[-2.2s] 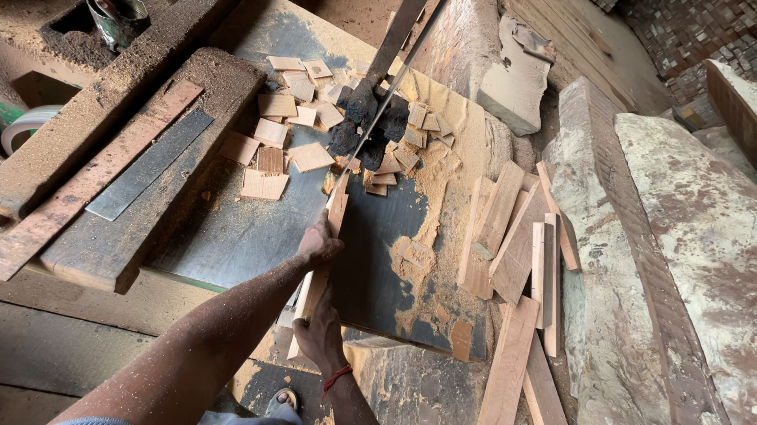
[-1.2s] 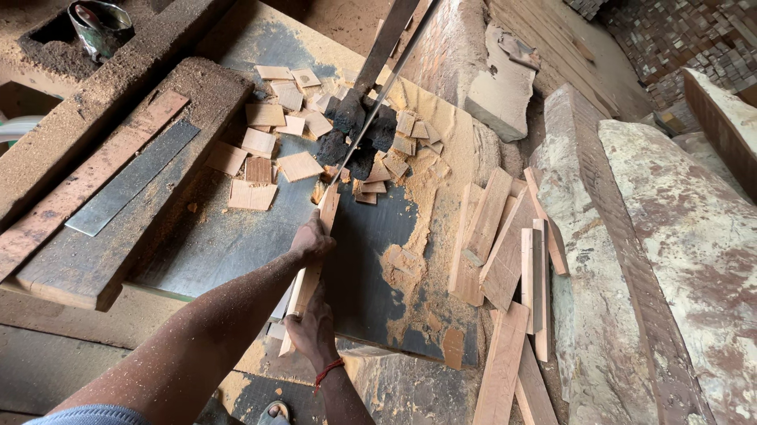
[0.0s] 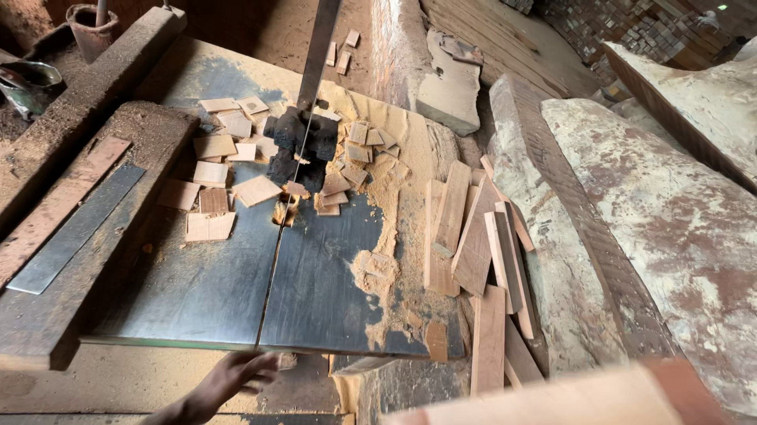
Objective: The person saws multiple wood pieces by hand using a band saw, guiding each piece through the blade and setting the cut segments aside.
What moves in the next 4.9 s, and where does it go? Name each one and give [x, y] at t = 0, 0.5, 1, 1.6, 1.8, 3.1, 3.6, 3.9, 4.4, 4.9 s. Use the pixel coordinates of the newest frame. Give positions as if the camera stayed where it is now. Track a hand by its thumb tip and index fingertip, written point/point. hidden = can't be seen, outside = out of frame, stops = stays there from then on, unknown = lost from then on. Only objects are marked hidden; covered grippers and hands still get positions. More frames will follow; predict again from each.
short light wooden plank: [556, 401] [474, 59] hidden hidden hidden hidden hidden hidden hidden hidden
long pale reddish wooden plank: [488, 351] [488, 351] [488, 351] [495, 361] [494, 363] [263, 349] [264, 325] [264, 319] stops
left hand: [264, 357]/[273, 359] [256, 352]/[254, 352] [245, 370]/[242, 369] [236, 414]/[232, 411] [241, 417]/[236, 414] [284, 305]/[263, 275] [282, 287]/[265, 257] [282, 283]/[264, 252] stops
right hand: [404, 295]/[415, 297] [388, 183]/[395, 188] [330, 338]/[330, 329] [471, 338]/[503, 336] [465, 386]/[518, 380] [259, 385]/[268, 363] [260, 363]/[265, 356] [261, 357]/[266, 355] [260, 353]/[259, 348] [258, 350]/[260, 349]

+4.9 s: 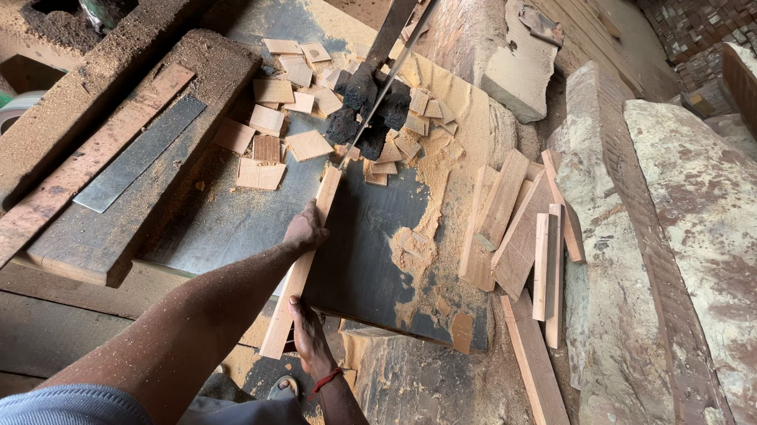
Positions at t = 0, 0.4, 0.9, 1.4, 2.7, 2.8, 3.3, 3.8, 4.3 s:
long pale reddish wooden plank: [302, 264] [301, 261] [300, 260] [300, 257] [304, 250] [305, 250] [306, 245] stops
left hand: [321, 232]/[308, 197] [321, 230]/[307, 196] [321, 229]/[308, 196] [322, 225]/[309, 192] [325, 220]/[312, 188] [325, 220]/[312, 187] [326, 215]/[314, 185] stops
right hand: [294, 301]/[293, 299] [296, 297]/[292, 295] [294, 297]/[293, 295] [294, 293]/[294, 290] [297, 285]/[296, 282] [297, 284]/[297, 282] [299, 278]/[301, 278] [299, 273]/[298, 274] [298, 271]/[298, 272]

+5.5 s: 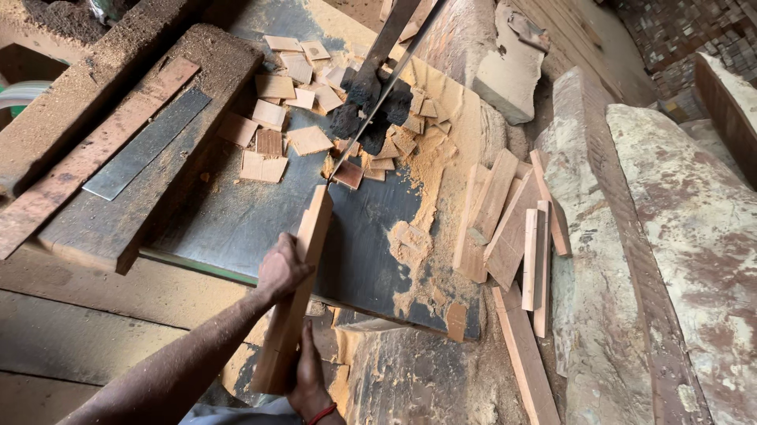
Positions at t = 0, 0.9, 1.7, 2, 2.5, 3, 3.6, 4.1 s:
long pale reddish wooden plank: [293, 292] [301, 264] [302, 254] [303, 255] [302, 253] [302, 251] stops
left hand: [312, 264]/[293, 244] [319, 234]/[306, 197] [321, 228]/[310, 191] [321, 226]/[310, 190] [321, 224]/[311, 189] stops
right hand: [312, 324]/[288, 322] [296, 296]/[294, 289] [298, 285]/[297, 283] [297, 285]/[296, 281] [297, 281]/[298, 279] [299, 280]/[296, 278] stops

